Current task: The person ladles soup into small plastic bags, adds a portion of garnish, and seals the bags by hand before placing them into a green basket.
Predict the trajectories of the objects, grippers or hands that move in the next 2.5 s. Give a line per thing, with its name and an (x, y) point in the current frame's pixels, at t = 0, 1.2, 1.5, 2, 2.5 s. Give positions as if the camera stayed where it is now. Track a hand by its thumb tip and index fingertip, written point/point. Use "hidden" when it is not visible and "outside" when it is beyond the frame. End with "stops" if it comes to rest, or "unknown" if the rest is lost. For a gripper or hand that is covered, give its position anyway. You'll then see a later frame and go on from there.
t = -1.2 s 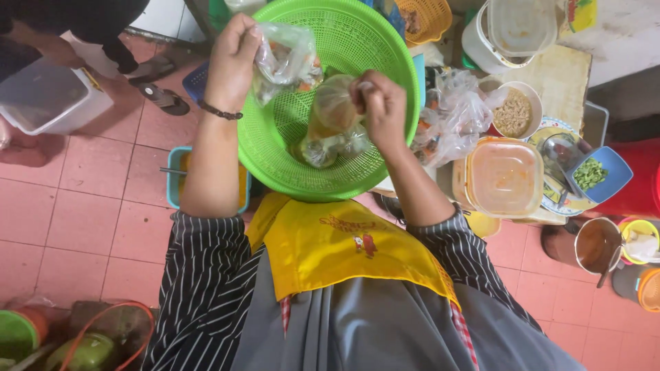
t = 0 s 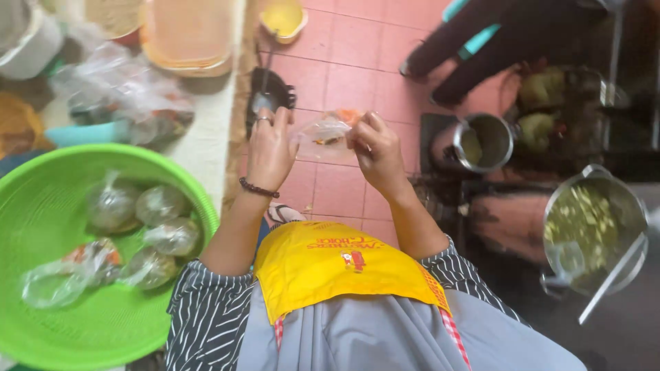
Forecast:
clear plastic bag with garnish: (328, 132) (518, 221) (530, 198) (552, 195) (553, 191)
clear plastic measuring cup: (565, 260) (600, 260) (593, 238) outside (637, 242)
left hand: (299, 141)/(295, 123) (512, 206)/(512, 208) (524, 184)/(524, 186) (544, 180)/(544, 183) (543, 178)/(545, 181)
right hand: (348, 134)/(347, 148) (551, 269)/(568, 276) (553, 250)/(559, 255) (620, 251)/(629, 251) (601, 248)/(602, 245)

